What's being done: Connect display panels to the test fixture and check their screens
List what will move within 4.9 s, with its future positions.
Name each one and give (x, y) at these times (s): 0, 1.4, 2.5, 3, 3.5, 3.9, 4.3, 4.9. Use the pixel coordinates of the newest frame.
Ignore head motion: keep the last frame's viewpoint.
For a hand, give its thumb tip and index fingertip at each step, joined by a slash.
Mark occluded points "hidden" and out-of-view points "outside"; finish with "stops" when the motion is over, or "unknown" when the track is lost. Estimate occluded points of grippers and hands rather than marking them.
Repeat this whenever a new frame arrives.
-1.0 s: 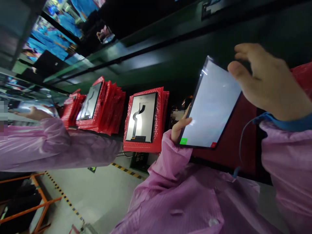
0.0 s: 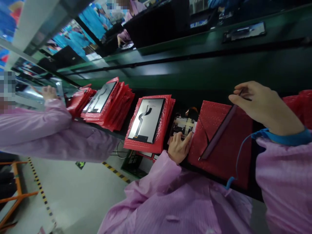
orange test fixture flex cable: (193, 109) (193, 109) (199, 116) (197, 118) (197, 120) (195, 115) (193, 111) (190, 104)
left hand: (187, 142)/(191, 133) (192, 141)/(199, 131) (198, 118)/(203, 117) (195, 117)/(201, 115) (196, 118)/(199, 118) (196, 122)/(196, 125) (197, 122)/(197, 125) (177, 105)/(179, 96)
right hand: (229, 98)/(233, 91) (241, 115)/(246, 102) (206, 128)/(212, 125) (203, 125)/(206, 128) (198, 123)/(198, 125) (200, 126)/(199, 128) (201, 126)/(200, 128) (225, 109)/(219, 114)

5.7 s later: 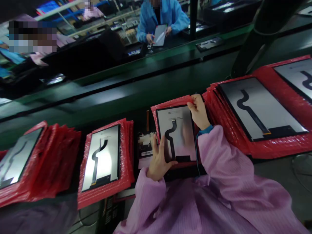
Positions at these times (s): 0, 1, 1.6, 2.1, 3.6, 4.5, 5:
display panel with black ribbon cable: (176, 134) (102, 154) stops
red bubble-wrap sleeve: (176, 133) (107, 157) (105, 159) stops
display panel with black ribbon cable: (258, 107) (258, 107) (258, 107) (258, 107) (178, 131) (175, 128) (177, 128)
red bubble-wrap sleeve: (257, 114) (257, 114) (257, 114) (257, 114) (181, 137) (178, 134) (177, 130)
left hand: (175, 159)/(161, 136) (86, 165)/(82, 172) (170, 151)/(173, 146) (231, 143)/(232, 143) (171, 145)/(167, 138) (159, 141)/(161, 140) (163, 140)/(162, 134)
right hand: (189, 103)/(187, 99) (174, 122)/(174, 114) (247, 142)/(257, 137) (263, 147)/(263, 148) (189, 123)/(190, 122) (186, 123)/(186, 122) (185, 123)/(185, 122)

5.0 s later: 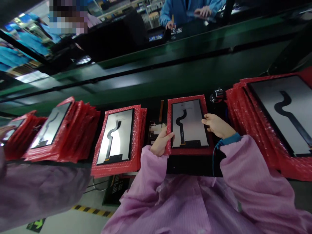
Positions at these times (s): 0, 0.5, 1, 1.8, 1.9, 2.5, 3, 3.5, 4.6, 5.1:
orange test fixture flex cable: (161, 110) (161, 110) (153, 106) (166, 113) (167, 114) (172, 120) (174, 123) (175, 123) (160, 114) (160, 114)
left hand: (175, 133)/(174, 127) (163, 117)/(160, 110) (159, 109)/(157, 106) (163, 113)/(168, 115) (164, 114)/(168, 116) (168, 119)/(169, 124) (172, 123)/(170, 126) (174, 123)/(173, 126) (165, 146)/(168, 137) (166, 148)/(168, 137)
right hand: (200, 121)/(200, 119) (204, 118)/(203, 118) (179, 128)/(184, 108) (178, 118)/(184, 101) (182, 115)/(185, 101) (183, 113)/(176, 120) (175, 123)/(177, 127) (176, 123)/(178, 127) (190, 116)/(189, 112) (193, 115)/(193, 110)

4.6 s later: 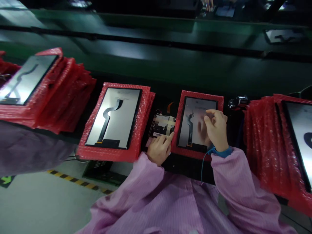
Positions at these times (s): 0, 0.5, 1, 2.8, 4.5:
display panel with black ribbon cable: (197, 124) (197, 124) (198, 125) (173, 127) (194, 121)
left hand: (169, 141)/(173, 133) (168, 143)/(173, 132) (167, 143)/(173, 131) (168, 121)/(177, 112) (166, 119)/(179, 118)
right hand: (206, 117)/(205, 112) (208, 117)/(209, 111) (214, 127)/(215, 121) (180, 159)/(180, 138) (191, 145)/(198, 129)

